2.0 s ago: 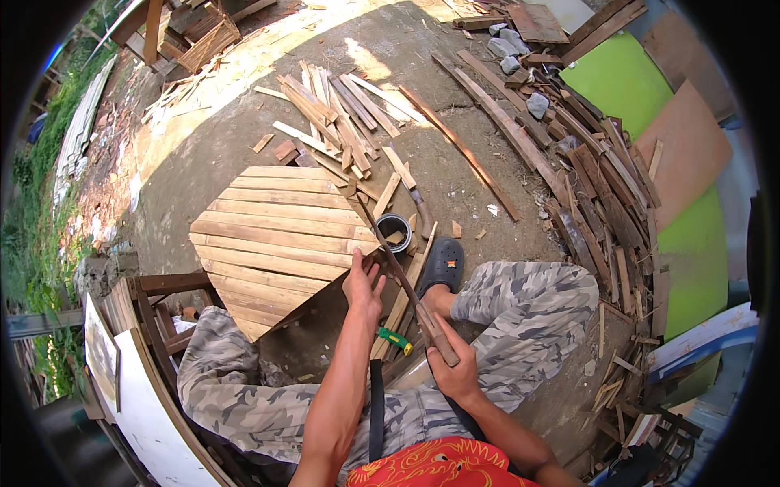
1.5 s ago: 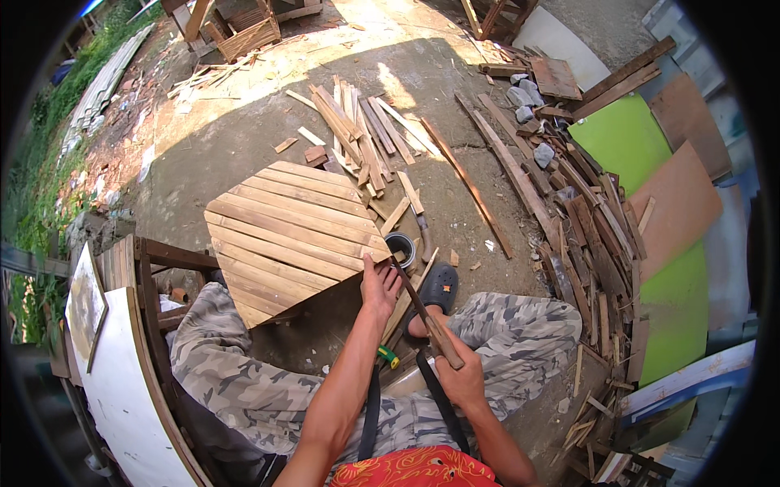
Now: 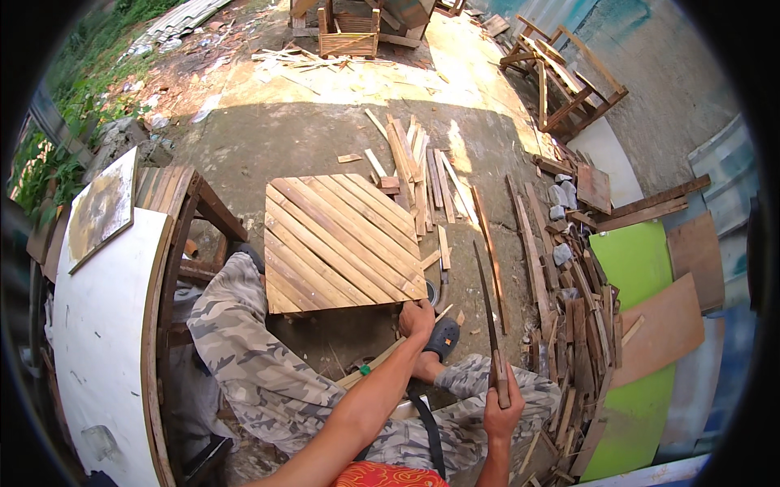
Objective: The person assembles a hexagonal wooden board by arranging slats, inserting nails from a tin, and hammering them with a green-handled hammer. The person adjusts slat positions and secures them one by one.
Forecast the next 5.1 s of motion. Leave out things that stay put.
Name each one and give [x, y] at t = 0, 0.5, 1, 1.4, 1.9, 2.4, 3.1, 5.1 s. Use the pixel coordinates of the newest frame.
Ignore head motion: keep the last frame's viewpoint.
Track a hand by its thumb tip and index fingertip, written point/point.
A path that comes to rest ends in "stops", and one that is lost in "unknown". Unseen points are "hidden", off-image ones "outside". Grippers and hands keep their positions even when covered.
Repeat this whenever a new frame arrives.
slatted wooden stool: [342, 243] [339, 245] [338, 242] [332, 242] [326, 243] [309, 270] [315, 241] [297, 253]
hand saw with wooden handle: [492, 329] [472, 330] [494, 274] [472, 239] [478, 228] [491, 231] [500, 238] [489, 251]
left hand: [423, 300]/[420, 306] [385, 331]/[397, 334] [411, 285]/[424, 299] [317, 286]/[328, 295] [308, 281]/[319, 288] [273, 294]/[285, 296] [273, 244]/[255, 259] [328, 202]/[301, 186]
right hand: [493, 390]/[505, 364] [480, 377]/[490, 354] [504, 299]/[510, 278] [486, 257]/[491, 240] [485, 245]/[490, 228] [502, 248]/[506, 232] [513, 256]/[517, 241] [508, 272]/[510, 257]

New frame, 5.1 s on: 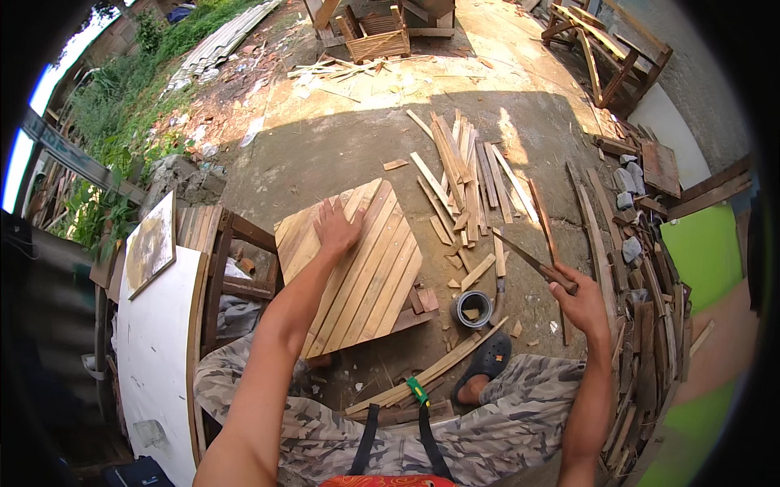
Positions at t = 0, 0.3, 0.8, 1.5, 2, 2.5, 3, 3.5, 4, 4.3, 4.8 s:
slatted wooden stool: [350, 265] [349, 266] [369, 274] [365, 275] [366, 275] [364, 267] [373, 263] [374, 263] [361, 248] stops
hand saw with wooden handle: [534, 262] [552, 261] [545, 257] [480, 243] [430, 264] [429, 263] [458, 265] [538, 293] [535, 303] [531, 289] [528, 294]
left hand: [365, 217]/[339, 202] [363, 192]/[343, 191] [397, 217]/[380, 198] [309, 321]/[303, 326] [318, 317]/[309, 322] [300, 296]/[302, 305] [286, 293]/[288, 293] [333, 299]/[310, 324] [299, 284]/[283, 285] [300, 285]/[283, 296] [300, 288]/[283, 302]
right hand: [554, 287]/[559, 267] [560, 297]/[567, 280] [559, 294]/[565, 276] [446, 271]/[453, 260] [428, 271]/[440, 262] [427, 268]/[437, 260] [457, 270]/[461, 266] [505, 326]/[512, 305] [516, 349]/[517, 332] [515, 326]/[519, 316] [470, 284]/[480, 285]

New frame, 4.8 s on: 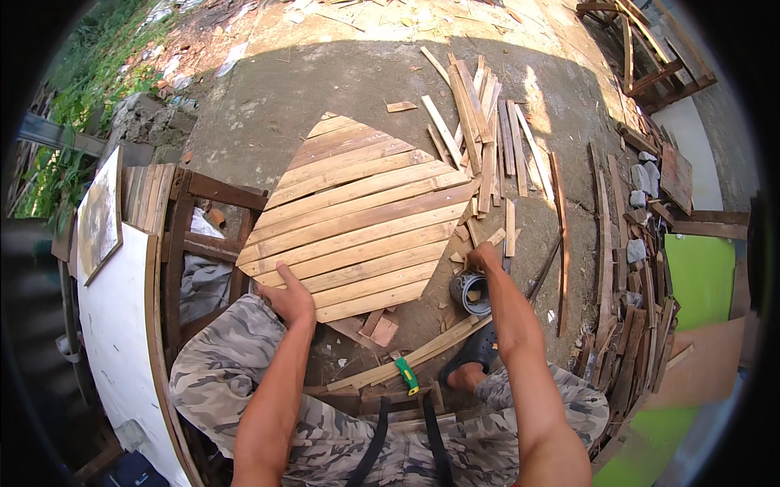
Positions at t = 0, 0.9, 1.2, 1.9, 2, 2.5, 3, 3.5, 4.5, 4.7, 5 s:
short pale wooden slat: [492, 240] [420, 370] [364, 368] [396, 482] outside [327, 400] [381, 377] [359, 340] stops
left hand: [278, 261]/[257, 274] [311, 276]/[305, 279] [334, 309]/[339, 307] [427, 366]/[418, 344] [428, 370]/[423, 350] [334, 318]/[360, 315] [371, 328]/[357, 311] [331, 306]/[328, 300] stops
right hand: [471, 255]/[480, 257] [487, 293]/[491, 276] [424, 298]/[420, 287] [435, 340]/[429, 339] [436, 344]/[429, 344] [530, 299]/[542, 284] [417, 310]/[418, 297] [413, 290]/[419, 275] [417, 289]/[422, 275] stops

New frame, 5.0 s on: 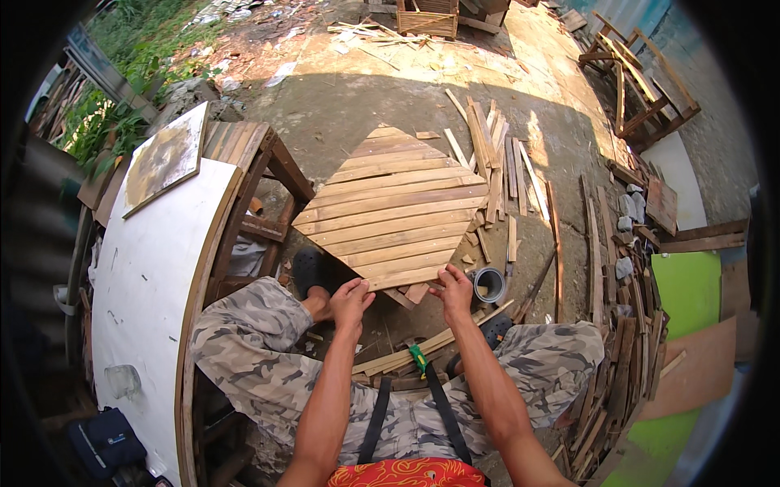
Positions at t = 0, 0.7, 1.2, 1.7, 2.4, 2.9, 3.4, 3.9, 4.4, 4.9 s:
left hand: [366, 282]/[362, 280] [369, 283]/[360, 279] [368, 283]/[359, 279] [383, 278]/[379, 264] [426, 341]/[423, 333] [383, 275]/[378, 273] [403, 276]/[397, 254] [399, 275]/[391, 249] [402, 244]/[394, 223] [407, 242]/[400, 224]
right hand: [440, 270]/[440, 264] [440, 270]/[438, 265] [438, 269]/[438, 264] [437, 269]/[435, 263] [437, 270]/[436, 265] [433, 270]/[430, 264] [428, 269]/[426, 264] [436, 267]/[429, 263] [443, 277]/[437, 273] [485, 296]/[485, 291]

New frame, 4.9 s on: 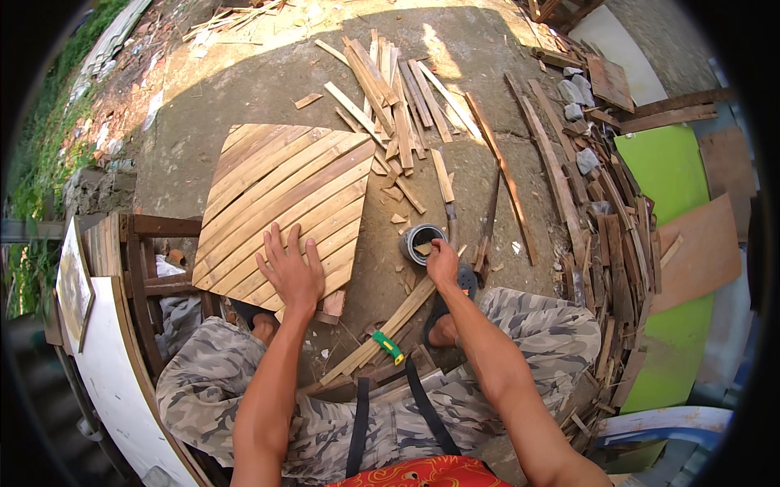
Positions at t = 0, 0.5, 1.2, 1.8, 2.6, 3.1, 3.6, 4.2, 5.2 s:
round metal tin: [423, 243] [423, 243] [423, 243] [423, 243] [423, 243] [423, 243] [423, 243] [424, 245] [398, 269]
small wood offcut: [423, 250] [423, 250] [423, 250] [427, 250] [432, 250] [391, 309] stops
right hand: [433, 250]/[433, 243] [417, 251]/[418, 252] [441, 236]/[439, 232] [412, 250]/[409, 246] [435, 250]/[433, 245] [425, 250]/[417, 246] [411, 243]/[411, 243] [409, 244]/[407, 243] [380, 269]/[380, 268]

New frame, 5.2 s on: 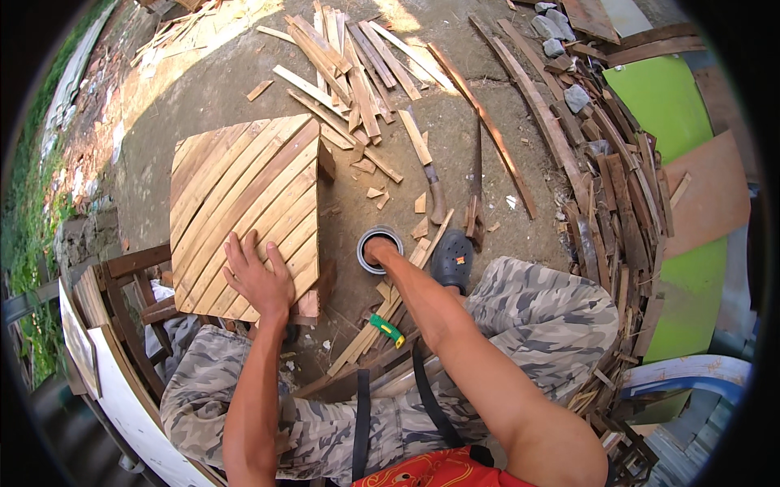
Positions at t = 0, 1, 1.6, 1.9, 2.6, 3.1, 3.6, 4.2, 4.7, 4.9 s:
short pale wooden slat: hidden [293, 287] [289, 300] [283, 311] stops
right hand: [368, 248]/[369, 246] [380, 255]/[378, 252] [388, 246]/[386, 240] [384, 244]/[381, 238] [379, 245]/[377, 240] [381, 245]/[379, 241] [381, 245]/[379, 240] [381, 245]/[376, 236] [390, 273]/[396, 280] [390, 306]/[404, 306]

